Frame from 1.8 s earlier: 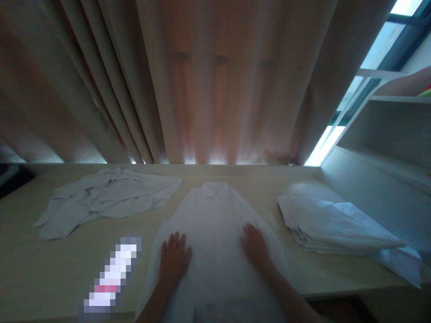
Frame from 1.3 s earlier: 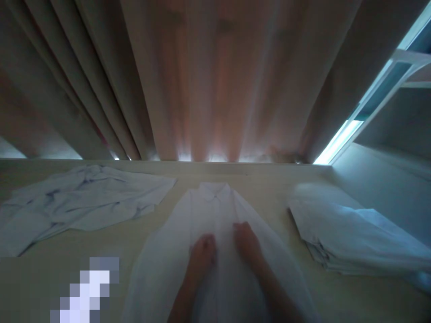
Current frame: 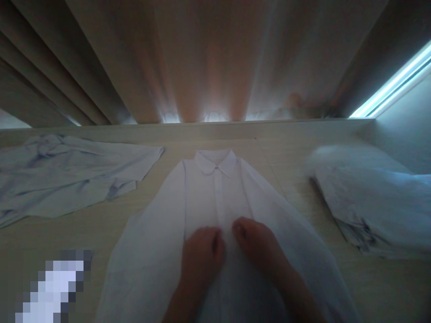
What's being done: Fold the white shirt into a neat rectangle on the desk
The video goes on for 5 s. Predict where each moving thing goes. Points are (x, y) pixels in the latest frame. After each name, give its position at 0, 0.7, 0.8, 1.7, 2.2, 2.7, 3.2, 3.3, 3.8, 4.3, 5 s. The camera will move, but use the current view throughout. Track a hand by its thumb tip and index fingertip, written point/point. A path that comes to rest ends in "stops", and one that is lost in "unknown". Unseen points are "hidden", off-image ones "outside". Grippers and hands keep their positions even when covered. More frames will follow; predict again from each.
right hand: (238, 227)/(236, 233) (228, 233)/(224, 235) (227, 233)/(223, 233) (225, 232)/(226, 233) (230, 228)/(223, 224) (222, 232)/(223, 231) (229, 232)/(224, 230) (228, 233)/(222, 230) (238, 222)/(234, 218) (244, 222)/(241, 211) (256, 222)/(249, 208)

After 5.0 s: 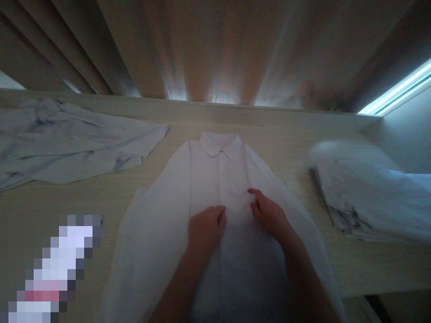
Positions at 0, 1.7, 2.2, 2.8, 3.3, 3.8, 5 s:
white long-sleeved collared shirt: (224, 231) hidden (225, 282) (225, 287) (225, 287) (223, 302) (222, 299)
right hand: (255, 204)/(250, 192) outside outside outside outside outside outside

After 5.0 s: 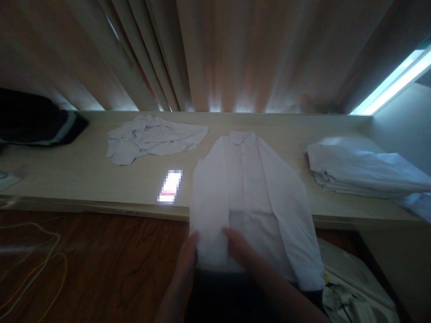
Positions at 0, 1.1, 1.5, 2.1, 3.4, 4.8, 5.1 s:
left hand: (200, 232)/(205, 235) (203, 252)/(204, 257) (205, 250)/(206, 246) (207, 244)/(208, 245) (203, 250)/(203, 258) (176, 194)/(174, 188) (185, 212)/(185, 216)
right hand: (223, 239)/(219, 233) (219, 256)/(214, 246) (220, 261)/(215, 256) (221, 235)/(218, 239) (226, 258)/(223, 261) (225, 263)/(221, 258) (224, 265)/(223, 264)

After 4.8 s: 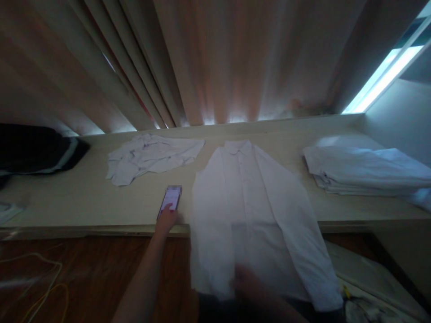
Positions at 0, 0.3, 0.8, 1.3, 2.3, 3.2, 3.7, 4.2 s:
left hand: (176, 211)/(174, 204) (185, 230)/(186, 234) (212, 278)/(209, 284) (215, 287)/(210, 270) (213, 274)/(210, 274) (212, 274)/(217, 269) (209, 275)/(213, 272) (204, 273)/(205, 273)
right hand: (232, 284)/(227, 278) (230, 286)/(229, 285) (228, 283)/(226, 289) (232, 293)/(228, 291) (224, 270)/(226, 279) (225, 264)/(226, 270) (224, 263)/(224, 268) (254, 276)/(249, 277)

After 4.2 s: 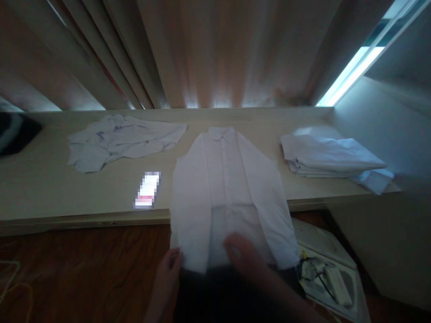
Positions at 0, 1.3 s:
left hand: (184, 252)/(185, 252) (180, 250)/(175, 250)
right hand: (230, 249)/(226, 250) (293, 228)/(288, 231)

